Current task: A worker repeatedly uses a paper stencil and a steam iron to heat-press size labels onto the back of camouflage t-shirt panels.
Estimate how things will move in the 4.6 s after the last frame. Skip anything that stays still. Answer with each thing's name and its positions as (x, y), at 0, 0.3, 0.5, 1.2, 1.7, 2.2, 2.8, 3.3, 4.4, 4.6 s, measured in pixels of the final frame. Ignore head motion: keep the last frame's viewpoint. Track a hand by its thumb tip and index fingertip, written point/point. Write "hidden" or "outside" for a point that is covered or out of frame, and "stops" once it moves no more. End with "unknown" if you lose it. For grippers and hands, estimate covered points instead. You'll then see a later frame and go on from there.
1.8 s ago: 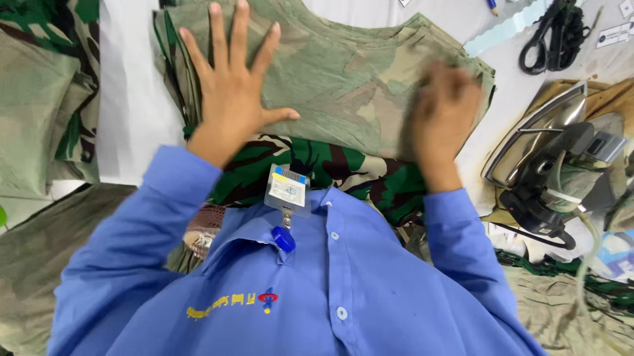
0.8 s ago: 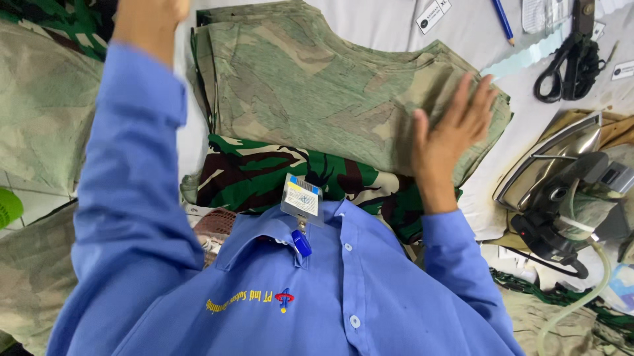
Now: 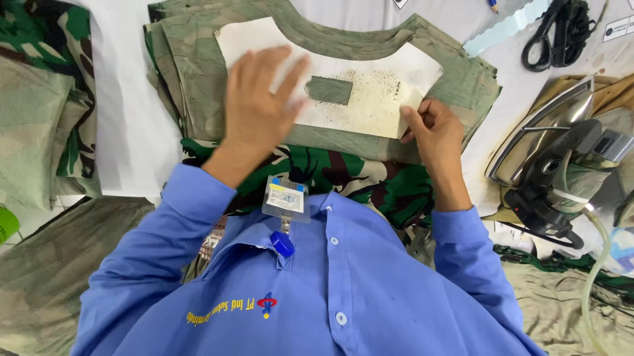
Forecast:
white paper stencil: (332, 87) (331, 82) (332, 81) (328, 81) (320, 82) (326, 82) (326, 87) (313, 75) (299, 39) hidden
steam iron: (553, 158) (553, 158) (553, 158) (553, 158) (553, 158) (538, 157) (520, 156) (396, 115) (567, 160) (567, 160)
white XL size label: (400, 2) (400, 2) outside (390, 86) (332, 91) (331, 92) (331, 90) (321, 89) (333, 86) (333, 86)
left hand: (311, 95)/(305, 62) (325, 113)/(311, 64) (322, 109)/(312, 64) (320, 114)/(309, 66) (312, 112)/(303, 68) (313, 116)/(315, 84) (300, 106)/(314, 87) (312, 111)/(313, 84) (174, 26)/(155, 5) unknown
right hand: (404, 111)/(417, 129) (445, 61)/(454, 53) outside (404, 97)/(402, 97) (345, 102)/(347, 88) unknown

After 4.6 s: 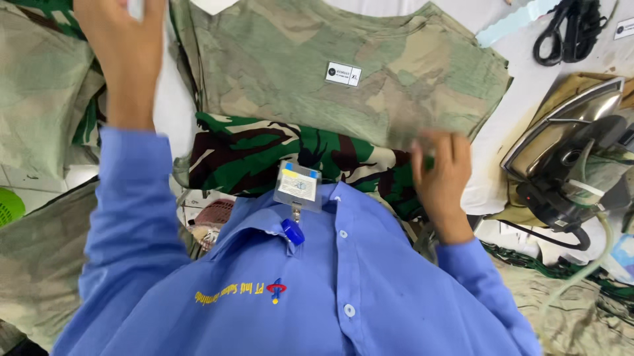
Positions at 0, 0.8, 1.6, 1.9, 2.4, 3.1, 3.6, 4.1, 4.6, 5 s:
white paper stencil: hidden hidden outside outside outside (348, 71) (345, 62) (344, 65) (345, 62) (332, 55)
camouflage t-shirt: (322, 155) (319, 133) (345, 81) (339, 82) (333, 85) (341, 85) stops
right hand: (410, 149)/(417, 140) (419, 164)/(415, 153) (468, 77)/(473, 78) (468, 59)/(468, 50) (413, 75)/(424, 48) (501, 106)/(456, 78) (433, 66)/(443, 88) (428, 73)/(464, 56) outside outside

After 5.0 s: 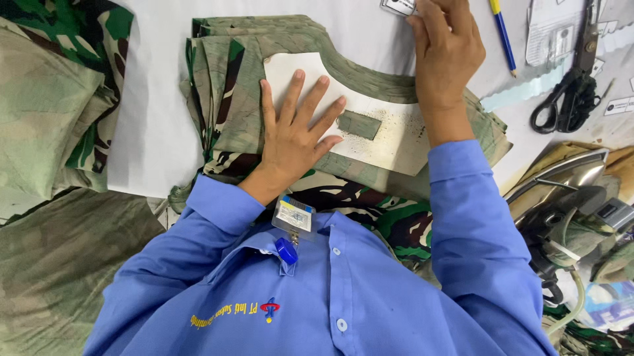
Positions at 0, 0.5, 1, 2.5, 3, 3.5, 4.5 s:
white paper stencil: (355, 119) (359, 124) (365, 118) (351, 114) (363, 128) hidden hidden
steam iron: (565, 213) (565, 213) (565, 213) (410, 158) (496, 212) (559, 213) (559, 213)
camouflage t-shirt: (342, 196) (342, 196) (342, 196) (342, 196) (342, 196) (342, 196) (358, 169)
white XL size label: (399, 6) (418, 90) (362, 130) hidden (361, 135) (361, 135) hidden
left hand: (349, 142)/(346, 103) (346, 146)/(345, 108) (336, 143)/(343, 108) (327, 145)/(340, 120) (283, 83)/(276, 76) (213, 98)/(213, 103) (266, 114)/(246, 78)
right hand: (415, 12)/(422, 11) (432, 103)/(434, 94) (374, 152)/(376, 138) (386, 190)/(411, 163) (514, 200)/(522, 183) (490, 230)/(502, 219) (498, 190)/(497, 188)

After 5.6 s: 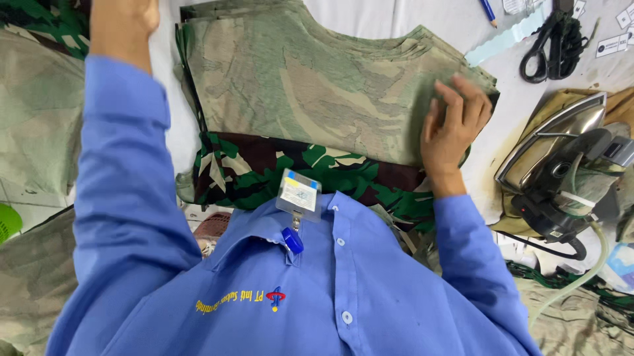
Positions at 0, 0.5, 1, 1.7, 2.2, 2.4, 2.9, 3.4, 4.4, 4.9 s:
white paper stencil: hidden (357, 107) (348, 86) (346, 80) (352, 79) (354, 83) (351, 79) (350, 86) (341, 76) (351, 87)
steam iron: (563, 168) (563, 168) (563, 168) (563, 168) (563, 168) (563, 168) (563, 168) (560, 166) (401, 120) (544, 172)
camouflage t-shirt: (332, 94) (345, 88) stops
white XL size label: hidden hidden hidden outside (405, 79) (407, 82) (351, 94) stops
right hand: (438, 104)/(438, 91) (435, 110)/(444, 111) (420, 82)/(430, 85) outside (425, 83)/(423, 76) (417, 90)/(415, 87) (386, 107)/(392, 92) (610, 158)/(616, 161) (383, 151)/(406, 125) (595, 153)/(582, 155)

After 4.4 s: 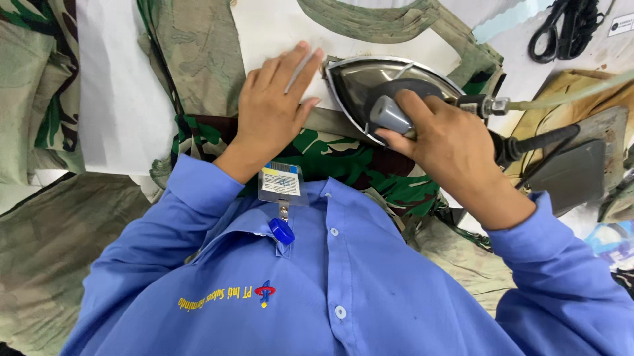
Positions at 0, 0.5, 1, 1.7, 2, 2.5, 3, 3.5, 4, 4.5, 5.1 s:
white paper stencil: (337, 51) (347, 64) hidden hidden hidden hidden outside outside (348, 67) (345, 61) (343, 52)
steam iron: (401, 102) (543, 158) (562, 157) stops
camouflage t-shirt: (327, 155) (327, 155) (315, 148) (323, 113) (349, 97) (338, 71) stops
left hand: (318, 100)/(321, 57) (248, 20)/outside unknown
right hand: (382, 139)/(409, 111) (601, 142)/(586, 142) (406, 162)/(411, 150) (426, 157)/(443, 145) (493, 130)/(484, 134) (463, 71)/(474, 53) (444, 82)/(455, 57) (438, 91)/(432, 81) (427, 84)/(437, 103) (422, 81)/(441, 103) outside

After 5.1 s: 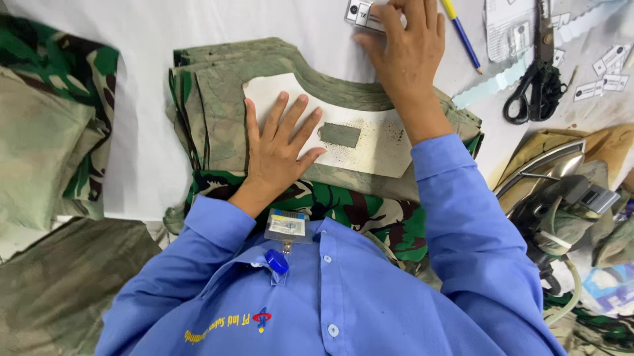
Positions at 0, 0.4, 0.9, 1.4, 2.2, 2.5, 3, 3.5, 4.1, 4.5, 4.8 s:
steam iron: (555, 203) (555, 203) (555, 203) (555, 203) (555, 203) (555, 203) (555, 203) (537, 207) (400, 160) (390, 160) (505, 209)
white XL size label: (365, 14) (373, 20) (396, 30) (403, 145) (384, 154) (339, 136) (340, 142) (341, 137) (330, 137) (333, 142) (335, 147)
left hand: (329, 151)/(320, 114) (329, 151)/(321, 114) (326, 154)/(318, 115) (327, 151)/(321, 117) (327, 154)/(322, 119) (317, 147)/(317, 120) (318, 153)/(320, 123) (317, 155)/(327, 131) (316, 158)/(326, 131) (296, 133)/(283, 104) (258, 103)/(253, 99)
right hand: (350, 33)/(381, 20) (393, 22)/(396, 17) (397, 39)/(411, 51) (410, 155)/(406, 153) (385, 155)/(381, 149) (351, 137)/(361, 127) (358, 149)/(353, 141) (579, 203)/(608, 198) (386, 198)/(402, 166) (374, 199)/(392, 173) (540, 205)/(540, 189)

